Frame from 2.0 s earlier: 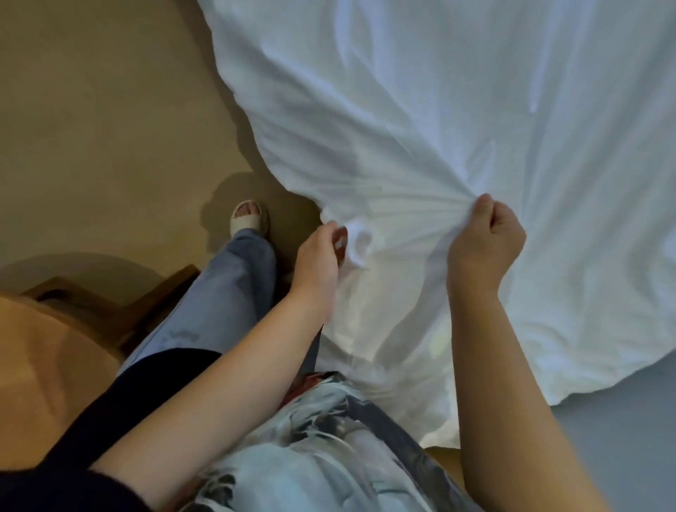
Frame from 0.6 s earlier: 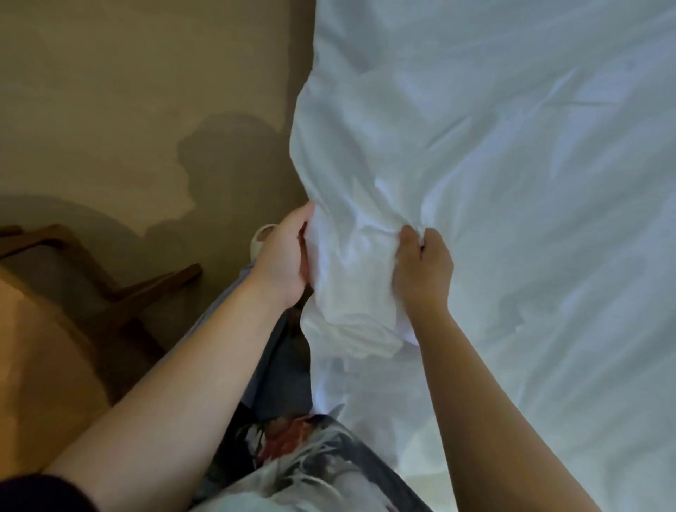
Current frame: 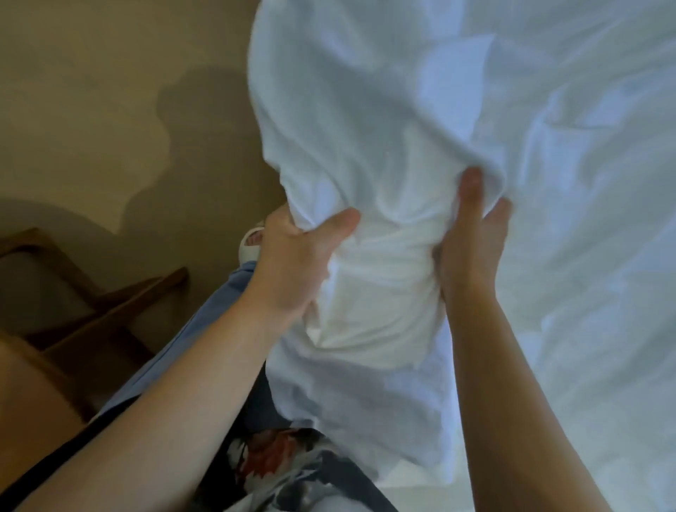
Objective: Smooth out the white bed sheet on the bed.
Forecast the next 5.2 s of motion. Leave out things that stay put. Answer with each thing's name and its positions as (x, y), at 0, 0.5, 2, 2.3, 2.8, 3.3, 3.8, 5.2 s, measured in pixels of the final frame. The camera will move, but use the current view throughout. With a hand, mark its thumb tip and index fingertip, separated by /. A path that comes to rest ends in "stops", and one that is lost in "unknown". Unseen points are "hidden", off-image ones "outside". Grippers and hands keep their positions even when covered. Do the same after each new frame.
white bed sheet (duvet cover): (507, 179) (469, 175) outside outside outside outside outside outside
left hand: (345, 212)/(343, 194) (321, 189)/(314, 188) outside outside outside outside outside unknown
right hand: (477, 171)/(469, 181) (517, 133)/(504, 163) outside/(445, 17) outside outside outside outside outside

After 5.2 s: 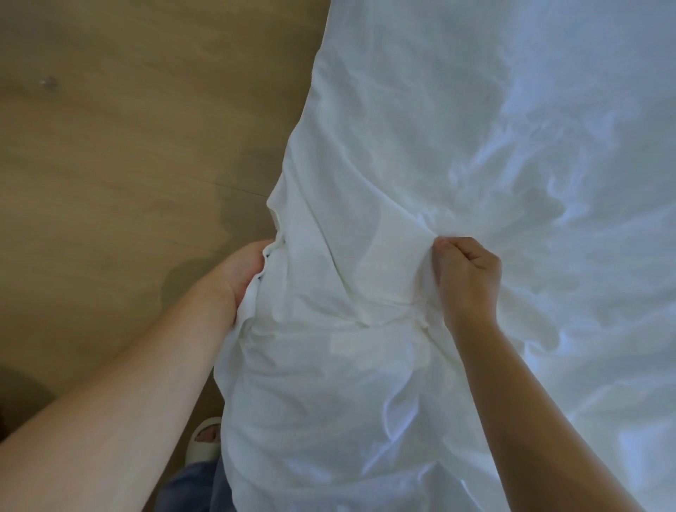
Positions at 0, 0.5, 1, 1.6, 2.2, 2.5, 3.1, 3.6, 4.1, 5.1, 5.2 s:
white bed sheet (duvet cover): (486, 211) (471, 210) (461, 184) (486, 144) (497, 59) (503, 35) outside outside outside outside outside
right hand: (439, 241)/(429, 248) (551, 215)/(532, 237) (468, 229)/(464, 242) (378, 139)/(425, 139) (465, 86)/(477, 108) (463, 81)/(473, 91) outside outside outside outside outside

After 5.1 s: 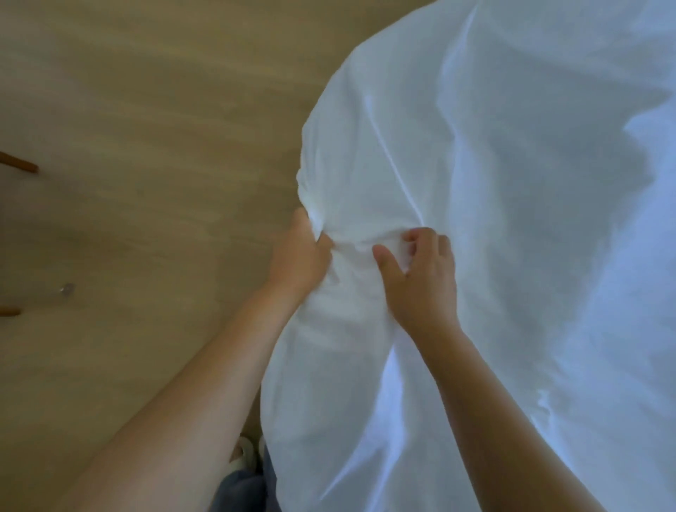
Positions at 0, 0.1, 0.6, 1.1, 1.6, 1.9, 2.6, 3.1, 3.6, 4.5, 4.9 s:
white bed sheet (duvet cover): (496, 232) (489, 230) (482, 220) (429, 234) (445, 214) (453, 217) (462, 193) (461, 201) (479, 203) (501, 194) (501, 209)
left hand: (319, 231)/(313, 216) (323, 227)/(328, 208) (375, 251)/(369, 235) (335, 248)/(348, 245) (332, 210)/(354, 218) (360, 184)/(367, 186) (363, 159)/(361, 145) (381, 163)/(387, 167) (335, 159)/(339, 157) (320, 158)/(323, 143) (311, 149)/(317, 132)
right hand: (374, 244)/(394, 238) (365, 244)/(414, 218) (404, 246)/(401, 254) (447, 232)/(457, 244) (426, 233)/(431, 243) (420, 232)/(424, 244) (383, 165)/(396, 163) (388, 127)/(384, 156) (384, 160)/(427, 140) (428, 134)/(449, 139) (414, 168)/(430, 174)

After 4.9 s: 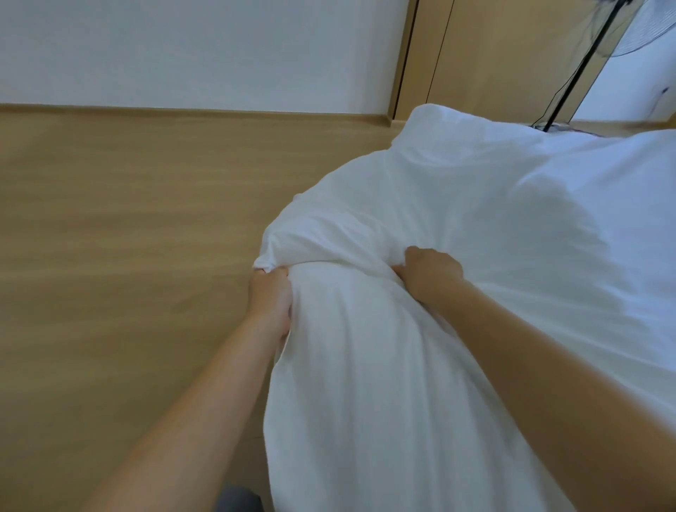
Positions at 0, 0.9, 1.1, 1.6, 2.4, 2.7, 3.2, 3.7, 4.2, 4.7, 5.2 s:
white bed sheet (duvet cover): (496, 264) (463, 274) (453, 279) (448, 315) (456, 312) (438, 271) (439, 259) (433, 232) (407, 197) (396, 168) (374, 155)
left hand: (286, 271)/(288, 258) (279, 276)/(278, 262) (283, 280)/(280, 281) (306, 351)/(322, 354) (370, 348)/(383, 360) (335, 367)/(336, 364) (292, 290)/(310, 284) (302, 263)/(287, 255) (301, 235)/(287, 225) (295, 188)/(299, 199) (269, 178)/(268, 177)
right hand: (393, 263)/(410, 265) (318, 288)/(349, 265) (339, 292)/(355, 298) (326, 363)/(346, 372) (376, 338)/(395, 353) (384, 350)/(402, 288) (352, 269)/(371, 235) (365, 270)/(380, 266) (296, 215)/(322, 225) (305, 174)/(311, 197) (289, 172)/(302, 174)

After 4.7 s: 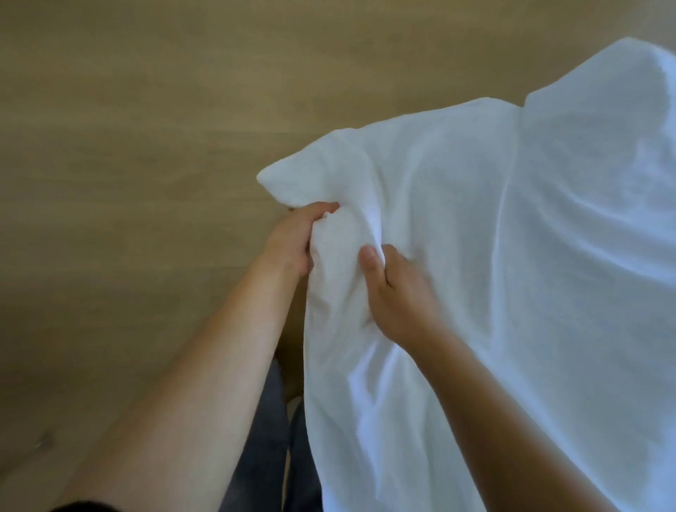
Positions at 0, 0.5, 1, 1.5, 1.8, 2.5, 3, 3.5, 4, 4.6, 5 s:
white bed sheet (duvet cover): (507, 274) (485, 256) (521, 266) (512, 246) (511, 244) (593, 277) (650, 288) (570, 265) (565, 290) (553, 294) (522, 297)
left hand: (339, 208)/(340, 205) (300, 197)/(295, 170) (314, 173)/(296, 166) (312, 163)/(313, 164) (335, 81)/(332, 109) (372, 177)/(366, 173) (449, 175)/(465, 162) (287, 45)/(286, 49) (304, 60)/(334, 50) (272, 77)/(289, 74) (232, 60)/(257, 42)
right hand: (363, 245)/(364, 265) (336, 209)/(358, 238) (415, 198)/(441, 234) (333, 168)/(368, 156) (354, 175)/(367, 188) (421, 191)/(472, 196) (491, 161)/(486, 198) (353, 132)/(403, 176) (386, 156)/(365, 187) (413, 164)/(393, 196) (387, 202)/(368, 222)

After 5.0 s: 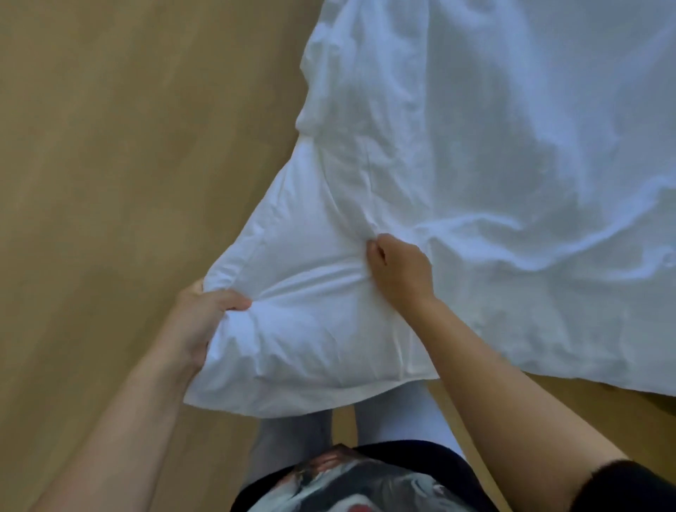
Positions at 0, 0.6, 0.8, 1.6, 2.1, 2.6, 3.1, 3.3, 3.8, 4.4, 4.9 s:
white bed sheet (duvet cover): (486, 211) (469, 195) (470, 194) (480, 42) outside outside outside outside outside outside outside
left hand: (251, 305)/(245, 284) (247, 288)/(242, 270) (277, 295)/(278, 275) (348, 13)/(334, 43) outside/(312, 5) outside outside outside outside outside outside
right hand: (373, 241)/(383, 263) (434, 228)/(434, 236) (418, 241)/(418, 244) (349, 69)/(374, 55) (352, 9)/(384, 6) outside outside outside outside outside outside

